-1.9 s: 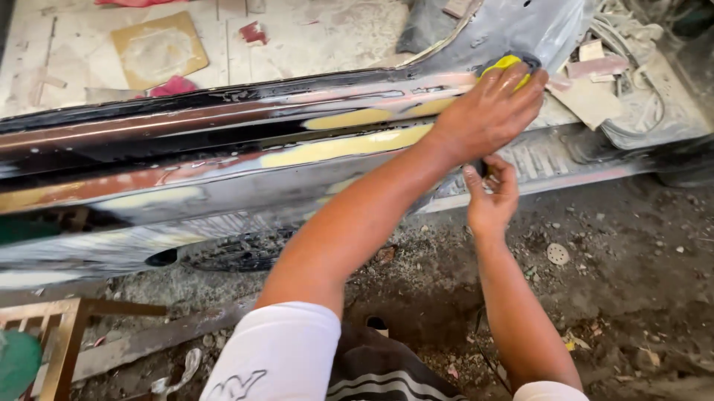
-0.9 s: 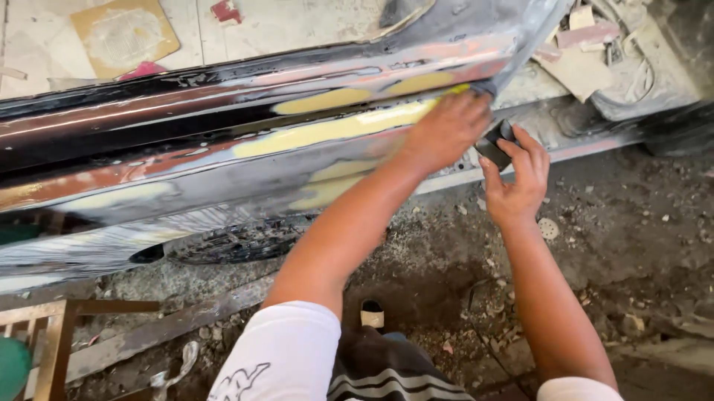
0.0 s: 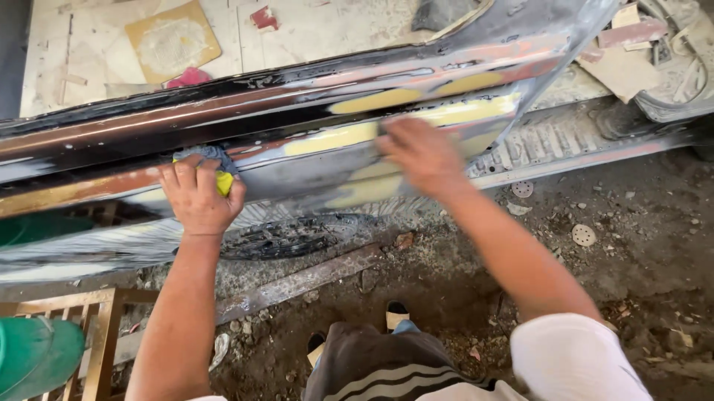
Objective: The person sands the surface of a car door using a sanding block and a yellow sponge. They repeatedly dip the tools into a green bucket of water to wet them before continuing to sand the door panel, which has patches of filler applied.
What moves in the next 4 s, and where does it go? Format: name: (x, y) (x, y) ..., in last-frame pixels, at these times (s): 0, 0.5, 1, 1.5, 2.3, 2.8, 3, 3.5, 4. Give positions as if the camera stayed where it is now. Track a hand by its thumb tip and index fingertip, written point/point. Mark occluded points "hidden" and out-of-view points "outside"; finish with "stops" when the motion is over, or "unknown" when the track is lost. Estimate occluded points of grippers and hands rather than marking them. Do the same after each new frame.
yellow and grey sponge: (214, 168) (291, 156) (322, 155) (317, 156) (256, 159) (270, 158) (307, 163) (386, 150) (392, 149)
dark sanding block: (388, 128) (376, 132) (444, 125) (429, 127) (430, 124) (487, 132) (550, 109) (558, 71) (570, 73)
left hand: (235, 175)/(215, 162) (308, 173)/(298, 150) (329, 173)/(329, 147) (324, 177)/(324, 150) (275, 167)/(256, 145) (288, 166)/(270, 146) (322, 177)/(310, 154) (396, 163)/(390, 142) (402, 161)/(395, 140)
right hand: (392, 153)/(378, 138) (359, 158)/(359, 134) (430, 142)/(438, 124) (412, 146)/(414, 128) (409, 136)/(436, 117) (468, 143)/(484, 127) (522, 117)/(548, 99) (537, 83)/(558, 61) (546, 85)/(565, 63)

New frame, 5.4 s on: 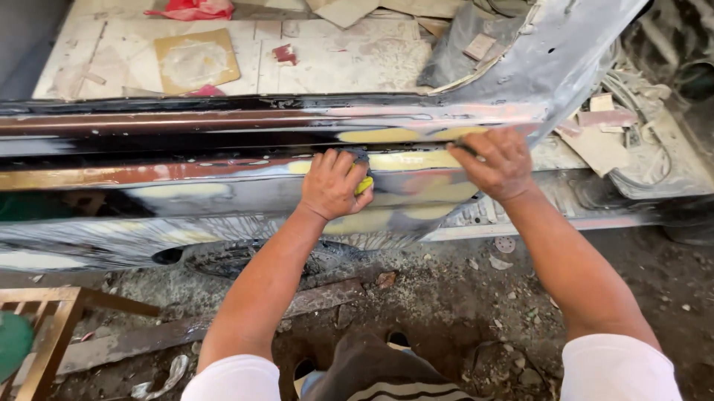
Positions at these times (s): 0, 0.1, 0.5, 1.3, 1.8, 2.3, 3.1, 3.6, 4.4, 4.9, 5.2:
yellow and grey sponge: (360, 174) (361, 175) (371, 176) (406, 215) (410, 217) (361, 180) (359, 178) (301, 182) (252, 184) (182, 148) (168, 144)
dark sanding block: (465, 146) (441, 146) (446, 167) (429, 183) (433, 186) (482, 140) (345, 140) (399, 138) (207, 138) (393, 127) (395, 127)
left hand: (369, 188)/(363, 167) (370, 187)/(364, 167) (387, 183)/(372, 170) (415, 192)/(419, 193) (423, 196)/(423, 201) (371, 184)/(368, 161) (373, 179)/(365, 160) (313, 179)/(299, 164) (263, 178)/(243, 163) (194, 142)/(172, 129) (339, 140)/(340, 125)
right hand: (467, 146)/(456, 145) (441, 150)/(437, 150) (447, 164)/(448, 157) (426, 206)/(438, 174) (426, 211)/(434, 191) (482, 157)/(485, 147) (368, 163)/(357, 149) (411, 149)/(402, 141) (239, 161)/(226, 148) (389, 146)/(397, 132) (396, 144)/(405, 128)

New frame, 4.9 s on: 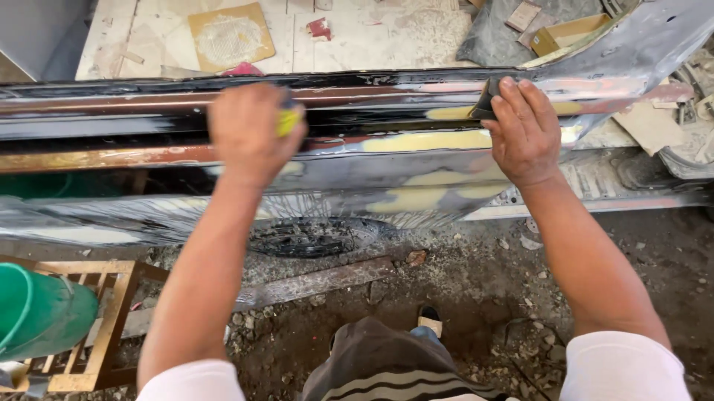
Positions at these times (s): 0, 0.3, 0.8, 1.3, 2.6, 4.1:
yellow and grey sponge: (286, 116) (271, 111) (247, 103) (146, 79) (157, 92) (203, 164)
dark sanding block: (492, 98) (493, 97) (290, 102) (349, 104) (411, 113) (351, 156)
left hand: (295, 110)/(280, 95) (444, 110)/(449, 94) (258, 100)/(243, 82) (165, 66)/(140, 58) (175, 77)/(147, 70) (219, 168)/(206, 153)
right hand: (484, 118)/(496, 102) (491, 116)/(504, 99) (309, 127)/(307, 98) (352, 121)/(351, 107) (416, 125)/(408, 121) (345, 173)/(349, 159)

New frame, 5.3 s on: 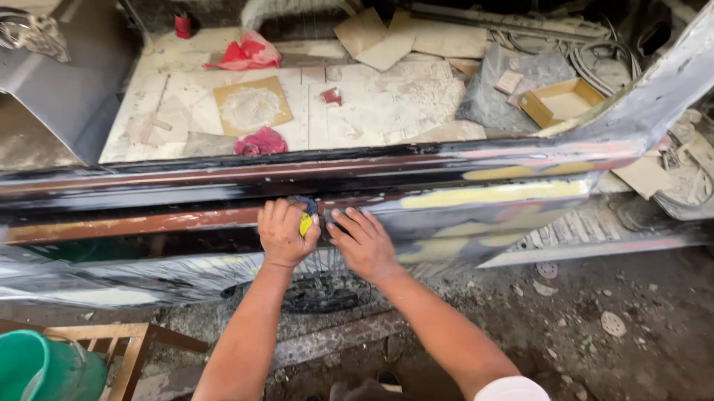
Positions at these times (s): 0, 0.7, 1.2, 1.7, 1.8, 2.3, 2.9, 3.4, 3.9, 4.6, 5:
yellow and grey sponge: (305, 216) (305, 218) (325, 214) (325, 212) (324, 211) (325, 212) (334, 215) (352, 216) (369, 214) (387, 214) (175, 236)
dark sanding block: (332, 217) (329, 227) (381, 207) (480, 193) (419, 199) (499, 193) (524, 192) (515, 191) (427, 210) (506, 195) (300, 216)
left hand: (316, 216)/(304, 206) (317, 215)/(303, 203) (335, 215)/(323, 203) (339, 212)/(326, 202) (337, 213)/(326, 201) (338, 213)/(326, 203) (345, 214)/(333, 207) (364, 213)/(352, 206) (378, 210)/(366, 202) (383, 220)/(384, 215) (182, 231)/(169, 233)
right hand: (338, 240)/(336, 225) (338, 241)/(329, 235) (371, 221)/(376, 218) (469, 204)/(478, 199) (410, 209)/(413, 210) (486, 205)/(494, 200) (511, 204)/(521, 199) (507, 210)/(502, 207) (435, 224)/(426, 220) (494, 204)/(504, 201) (294, 239)/(294, 236)

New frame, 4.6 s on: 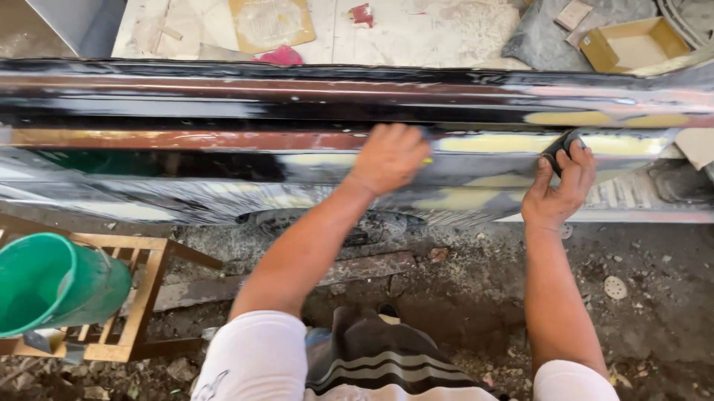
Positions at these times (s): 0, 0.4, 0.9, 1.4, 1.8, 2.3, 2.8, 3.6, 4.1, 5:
yellow and grey sponge: (424, 154) (196, 145) (179, 142) (170, 146) (252, 138) (264, 141) (252, 136) (251, 135) (254, 134) (250, 139)
dark sanding block: (561, 150) (329, 143) (438, 143) (350, 161) (284, 155) (401, 158) (427, 163) (417, 163) (438, 162) (475, 158)
left hand: (418, 160)/(421, 153) (203, 142)/(190, 141) (188, 135)/(176, 133) (179, 136)/(167, 135) (263, 132)/(251, 127) (273, 133)/(261, 130) (261, 129)/(251, 127) (259, 127)/(248, 126) (264, 126)/(253, 125) (259, 130)/(248, 129)
right hand: (544, 159)/(557, 157) (319, 167)/(320, 164) (428, 162)/(432, 154) (348, 171)/(350, 171) (305, 168)/(300, 164) (412, 171)/(400, 165) (442, 174)/(429, 168) (427, 169)/(408, 165) (396, 176)/(374, 172) (480, 172)/(465, 164)

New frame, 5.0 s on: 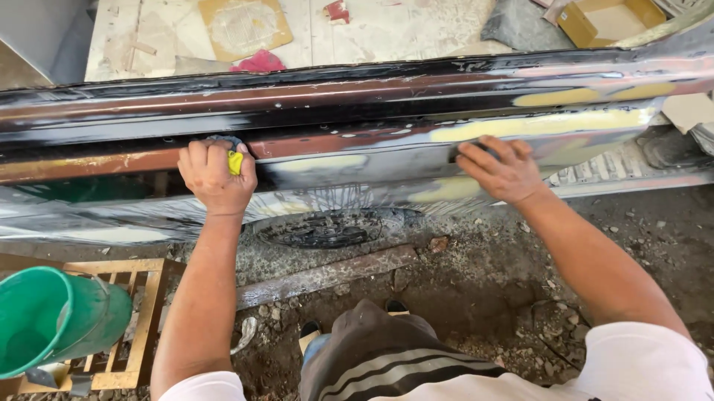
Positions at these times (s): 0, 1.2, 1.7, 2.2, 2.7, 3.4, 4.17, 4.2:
yellow and grey sponge: (233, 156) (455, 148) (355, 171) (319, 167) (254, 151) stops
dark sanding block: (469, 151) (506, 155) (510, 154) (479, 164) hidden hidden (404, 155) (434, 152)
left hand: (242, 146)/(230, 146) (467, 179)/(475, 171) (367, 190)/(381, 188) (323, 192)/(345, 189) (264, 146)/(251, 139) (268, 148)/(255, 142) stops
right hand: (475, 165)/(459, 159) (510, 161)/(508, 158) (519, 163)/(511, 158) (500, 170)/(480, 164) (377, 186)/(351, 185) (371, 194)/(349, 195) (431, 163)/(411, 166) (453, 162)/(438, 163)

